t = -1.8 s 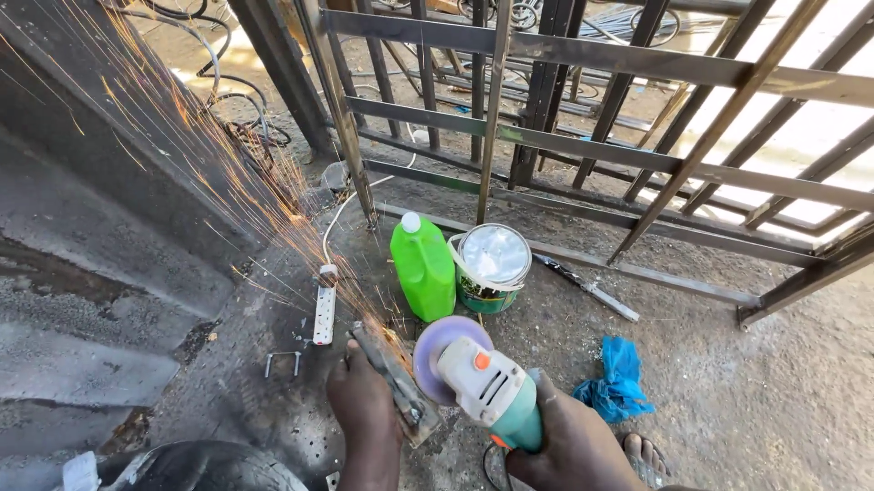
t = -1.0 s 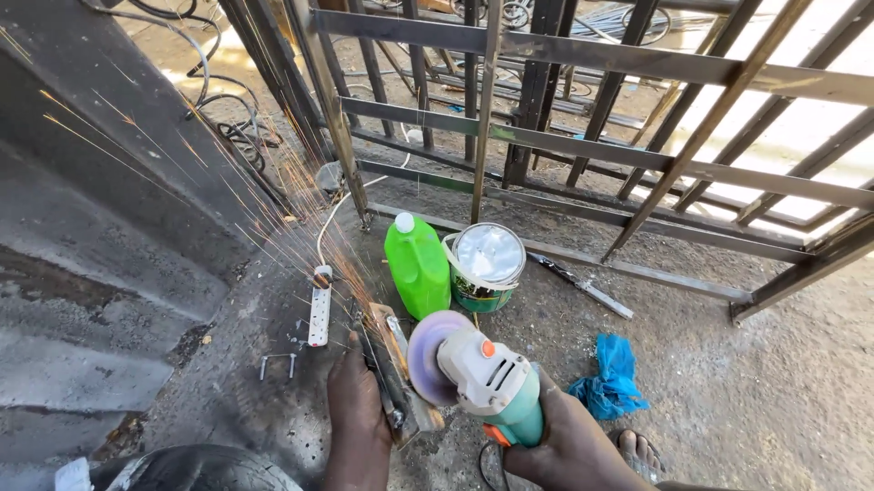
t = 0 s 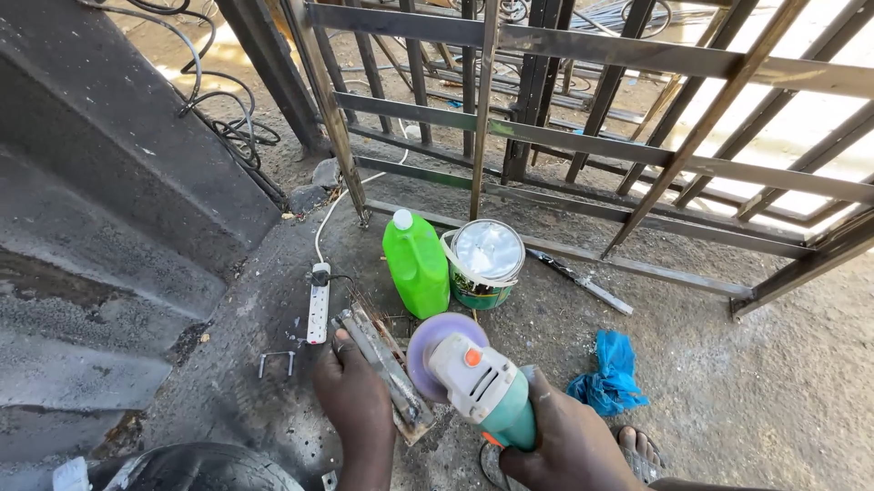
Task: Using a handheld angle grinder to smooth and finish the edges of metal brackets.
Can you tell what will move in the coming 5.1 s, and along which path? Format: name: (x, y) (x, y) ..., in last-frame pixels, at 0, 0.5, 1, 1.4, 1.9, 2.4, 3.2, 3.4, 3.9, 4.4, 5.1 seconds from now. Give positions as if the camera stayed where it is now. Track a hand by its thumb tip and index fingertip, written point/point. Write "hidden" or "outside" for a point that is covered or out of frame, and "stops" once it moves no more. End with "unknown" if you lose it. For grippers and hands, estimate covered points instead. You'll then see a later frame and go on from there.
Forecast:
teal and grey angle grinder: (478, 382) (471, 394) (481, 377) (481, 416) (475, 415) (471, 427) (506, 369) (515, 350) (515, 347) (517, 339) (535, 322)
metal latch bracket: (385, 371) (366, 375) (369, 370) (347, 356) (361, 349) (343, 355) (425, 392) (443, 409) (452, 417) (449, 415) (423, 391)
left hand: (338, 333)/(361, 367) (320, 351)/(347, 353) (316, 335)/(346, 342) (284, 326)/(322, 308) (304, 324)/(341, 298) (274, 331)/(319, 305) (379, 326)/(433, 350) (390, 330)/(445, 343) (399, 329)/(479, 344) (399, 327)/(480, 341) (380, 326)/(426, 328)
right hand: (507, 457)/(509, 386) (505, 464)/(513, 400) (511, 447)/(508, 374) (518, 478)/(491, 430) (505, 486)/(488, 412) outside/(487, 403) (526, 445)/(524, 386) (534, 425)/(535, 371) (540, 424)/(543, 380) (542, 415)/(552, 375) (558, 398)/(569, 359)

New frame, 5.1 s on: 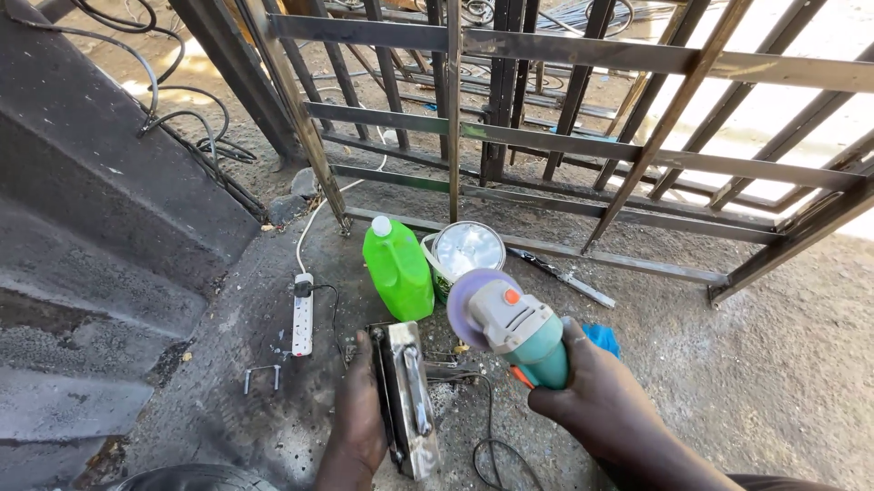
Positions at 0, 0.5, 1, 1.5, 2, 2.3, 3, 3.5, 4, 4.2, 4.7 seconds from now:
teal and grey angle grinder: (511, 323) (504, 322) (506, 333) (483, 394) (477, 387) (480, 390) (483, 391) (466, 384) (460, 402) (463, 396) (479, 375)
metal latch bracket: (404, 398) (420, 411) (401, 378) (379, 353) (390, 347) (391, 342) (364, 337) (345, 361) stops
left hand: (357, 335)/(406, 334) (385, 336)/(431, 361) (357, 331)/(395, 336) (336, 330)/(354, 317) (366, 340)/(387, 335) (358, 335)/(381, 338) (296, 332)/(331, 321) (303, 337)/(307, 350) (307, 341)/(313, 359) (309, 342)/(319, 363) (288, 349)/(309, 360)
right hand: (535, 398)/(545, 358) (526, 401)/(535, 359) (520, 406)/(521, 355) (509, 450)/(489, 429) (502, 446)/(490, 424) (503, 442)/(481, 416) (493, 445)/(485, 418) (490, 454)/(507, 391) (494, 466)/(501, 406) (496, 468)/(505, 409) (511, 443)/(521, 387)

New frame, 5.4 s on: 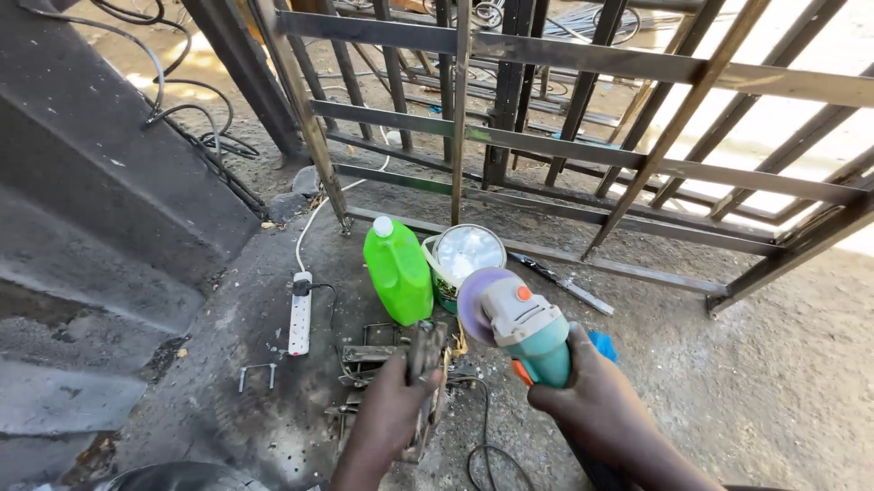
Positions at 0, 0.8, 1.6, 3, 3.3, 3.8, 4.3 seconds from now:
teal and grey angle grinder: (519, 322) (491, 342) (488, 334) (465, 383) (455, 410) (451, 442) (486, 360)
metal latch bracket: (423, 371) (416, 363) (417, 381) (399, 373) (387, 363) (347, 354) (377, 428)
left hand: (440, 371)/(434, 356) (431, 380)/(422, 355) (354, 339)/(420, 342) (340, 331)/(356, 328) (381, 333)/(390, 343) (311, 337)/(322, 349) (359, 420)/(355, 428)
right hand: (533, 396)/(548, 352) (512, 417)/(531, 373) (510, 410)/(525, 371) (508, 444)/(517, 401) (509, 467)/(503, 418) outside/(498, 441) (519, 431)/(538, 383)

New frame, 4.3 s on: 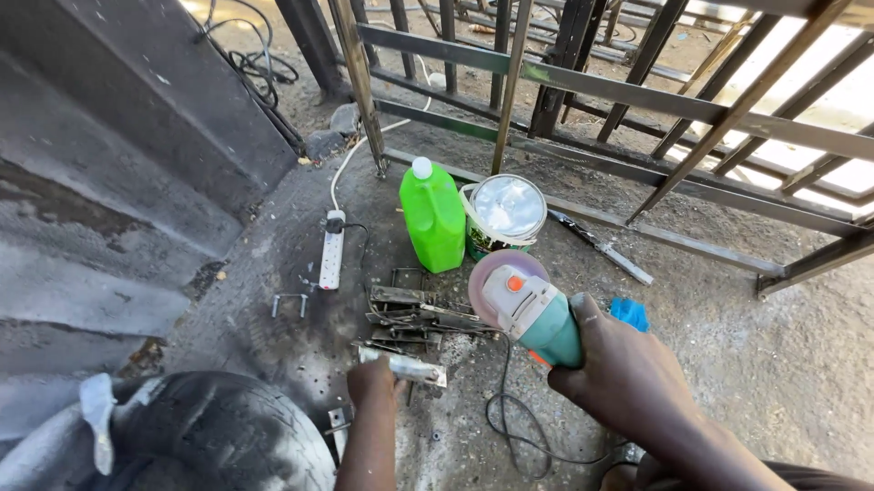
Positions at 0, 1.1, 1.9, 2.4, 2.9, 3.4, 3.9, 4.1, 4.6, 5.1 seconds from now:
teal and grey angle grinder: (527, 308) (528, 299) (471, 341) (485, 331) (501, 331) (493, 336) (491, 337) (494, 333) stops
metal latch bracket: (403, 367) (439, 403) (399, 312) (414, 302) (423, 315) (419, 316) (415, 311) (414, 309) (415, 297) (416, 296)
left hand: (387, 356)/(382, 364) (452, 402)/(434, 417) (370, 275)/(401, 287) (387, 266)/(425, 290) (397, 267)/(401, 280) (396, 272)/(397, 292) (387, 265)/(415, 291) (386, 260)/(390, 271) (389, 262)/(385, 265) (393, 261)/(386, 269)
right hand: (555, 380)/(579, 337) (534, 372)/(542, 310) (515, 333)/(475, 345) (498, 391)/(517, 335) (525, 376)/(508, 353) (516, 374)/(509, 354) (507, 385)/(510, 346) (507, 386)/(509, 338) (517, 384)/(520, 344) (516, 392)/(511, 348)

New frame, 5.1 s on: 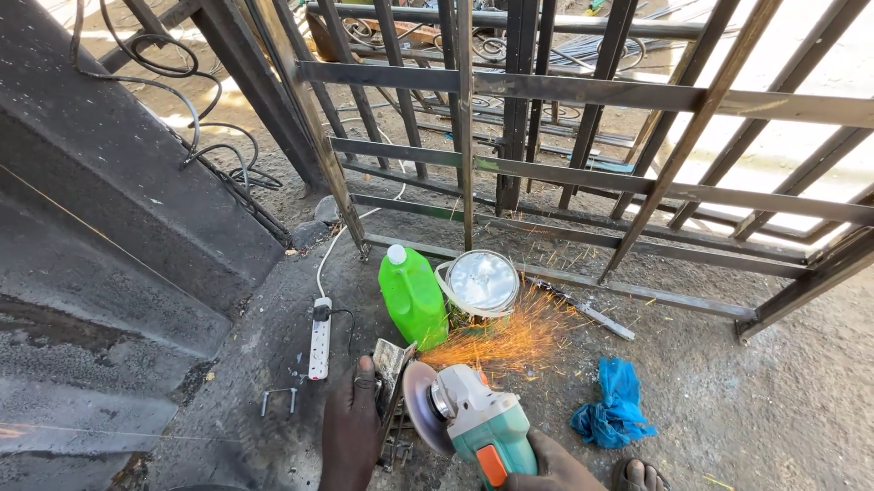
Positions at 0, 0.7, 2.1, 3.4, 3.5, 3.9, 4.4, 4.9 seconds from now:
teal and grey angle grinder: (477, 419) (487, 416) (504, 406) (497, 425) (498, 421) (495, 428) (496, 419) (483, 437)
metal latch bracket: (391, 386) (398, 388) (395, 411) (392, 397) (392, 398) (391, 399) (402, 414) (399, 421)
left hand: (364, 357)/(363, 360) (376, 362)/(393, 392) (361, 352)/(386, 358) (366, 359)/(368, 354) (364, 358)/(374, 349) (364, 360)/(387, 372) (373, 351)/(397, 373) (368, 358)/(396, 366)
right hand: (496, 476)/(491, 427) (516, 480)/(499, 440) (514, 477)/(507, 429) outside/(502, 438) outside/(510, 451) outside/(517, 461) outside/(506, 443) outside/(494, 460)

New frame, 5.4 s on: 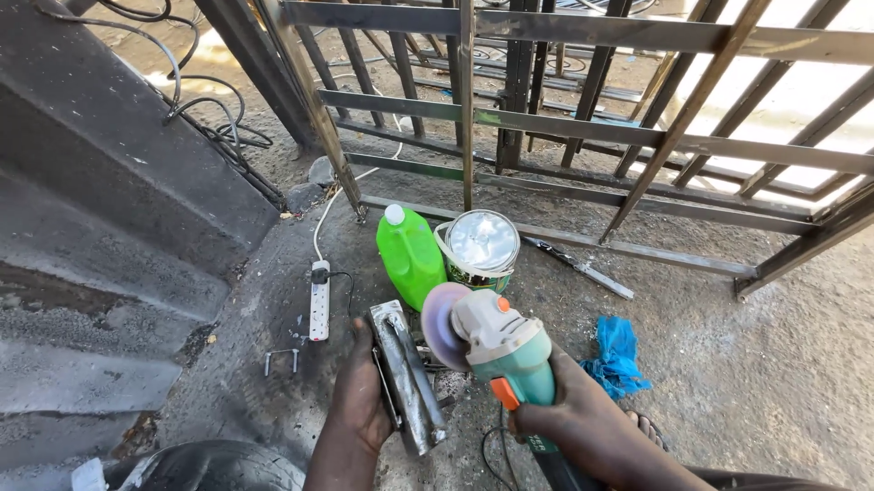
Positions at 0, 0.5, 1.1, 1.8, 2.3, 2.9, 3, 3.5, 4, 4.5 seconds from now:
teal and grey angle grinder: (498, 344) (465, 387) (461, 390) (467, 381) (464, 383) (467, 383) (466, 392) (462, 400) (469, 388) (461, 389)
metal latch bracket: (407, 376) (388, 381) (383, 374) (382, 371) (377, 371) (379, 376) (377, 373) (358, 364) (351, 362) (342, 361)
left hand: (356, 318)/(403, 332) (361, 321)/(405, 329) (356, 321)/(395, 333) (351, 330)/(394, 337) (348, 320)/(371, 313) (349, 320)/(374, 313) (346, 318)/(369, 310) (321, 322)/(353, 327) (292, 332)/(329, 330) (288, 341)/(318, 328)
right hand: (513, 420)/(501, 356) (507, 462)/(473, 385) (503, 466)/(466, 386) (506, 457)/(484, 406) (499, 459)/(474, 393) (502, 455)/(483, 398) (505, 468)/(484, 411) (499, 471)/(476, 411) (503, 465)/(502, 408) (497, 465)/(486, 405)

